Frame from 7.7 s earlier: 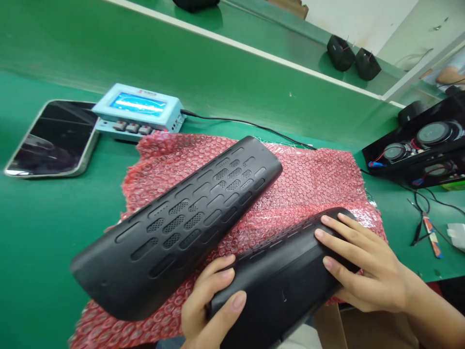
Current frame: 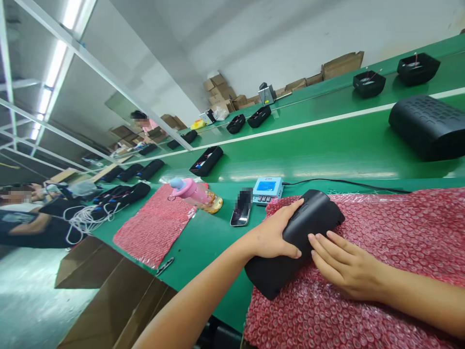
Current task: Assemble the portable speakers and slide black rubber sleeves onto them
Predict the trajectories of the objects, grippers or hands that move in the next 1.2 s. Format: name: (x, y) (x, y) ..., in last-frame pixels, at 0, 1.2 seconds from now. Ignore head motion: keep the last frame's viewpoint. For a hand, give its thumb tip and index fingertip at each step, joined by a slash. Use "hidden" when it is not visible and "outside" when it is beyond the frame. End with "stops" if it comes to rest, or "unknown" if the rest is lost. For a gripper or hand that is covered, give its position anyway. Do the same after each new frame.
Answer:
left hand: (299, 257)/(302, 199) (300, 274)/(308, 204)
right hand: (330, 270)/(311, 257) (338, 340)/(330, 333)

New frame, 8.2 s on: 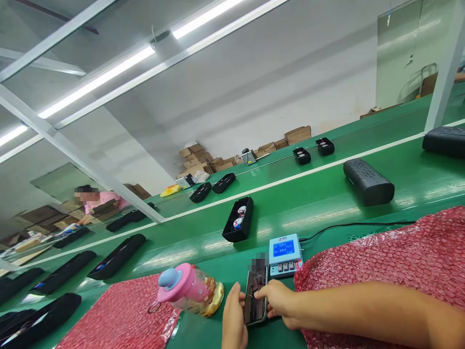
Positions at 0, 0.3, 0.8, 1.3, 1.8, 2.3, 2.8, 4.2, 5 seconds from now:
smartphone: (256, 294) (254, 292) (242, 291) (243, 294) (243, 294) (243, 296) (244, 294) (250, 297) (250, 301)
left hand: (240, 286)/(243, 286) (235, 291)/(243, 290) (224, 296)/(228, 283) (226, 300)/(227, 289) (226, 298)/(227, 290) (229, 298)/(228, 286) (232, 297)/(230, 283) (249, 296)/(237, 279) (250, 307)/(238, 285)
right hand: (252, 294)/(254, 297) (247, 280)/(249, 286) (247, 318)/(248, 286) (262, 336)/(250, 289) (264, 338)/(249, 304) (261, 326)/(251, 299) (258, 321)/(249, 297) (255, 314)/(251, 301) (263, 318)/(251, 298)

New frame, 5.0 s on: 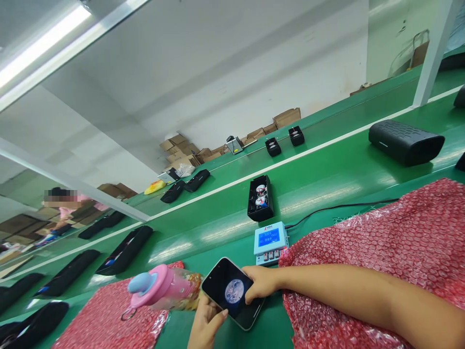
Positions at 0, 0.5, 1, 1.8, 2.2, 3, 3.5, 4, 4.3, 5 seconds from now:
left hand: (231, 302)/(220, 279) (223, 289)/(220, 276) (227, 295)/(219, 277) (227, 296)/(219, 277) (215, 292)/(217, 279) (225, 296)/(219, 279) (228, 300)/(220, 277) stops
right hand: (248, 306)/(237, 289) (246, 307)/(237, 285) (248, 306)/(237, 288) (247, 307)/(237, 288) (244, 310)/(238, 291) (237, 299)/(237, 289) (237, 301)/(236, 288) (233, 287)/(235, 285) (236, 303)/(235, 288) (237, 299)/(237, 287)

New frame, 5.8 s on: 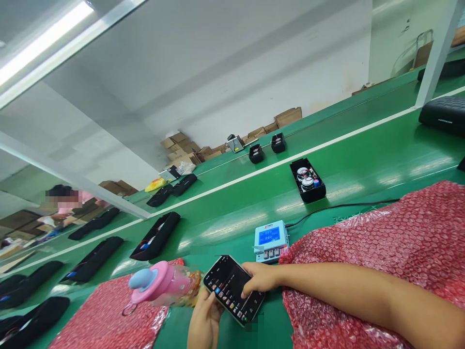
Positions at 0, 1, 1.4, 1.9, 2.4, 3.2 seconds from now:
left hand: (221, 288)/(220, 276) (229, 296)/(217, 271) (232, 301)/(217, 270) (233, 300)/(218, 274) (230, 301)/(215, 273) (228, 300)/(217, 273)
right hand: (239, 302)/(237, 285) (248, 302)/(227, 273) (250, 312)/(227, 273) (245, 304)/(225, 274) (241, 304)/(225, 274) (245, 298)/(226, 279)

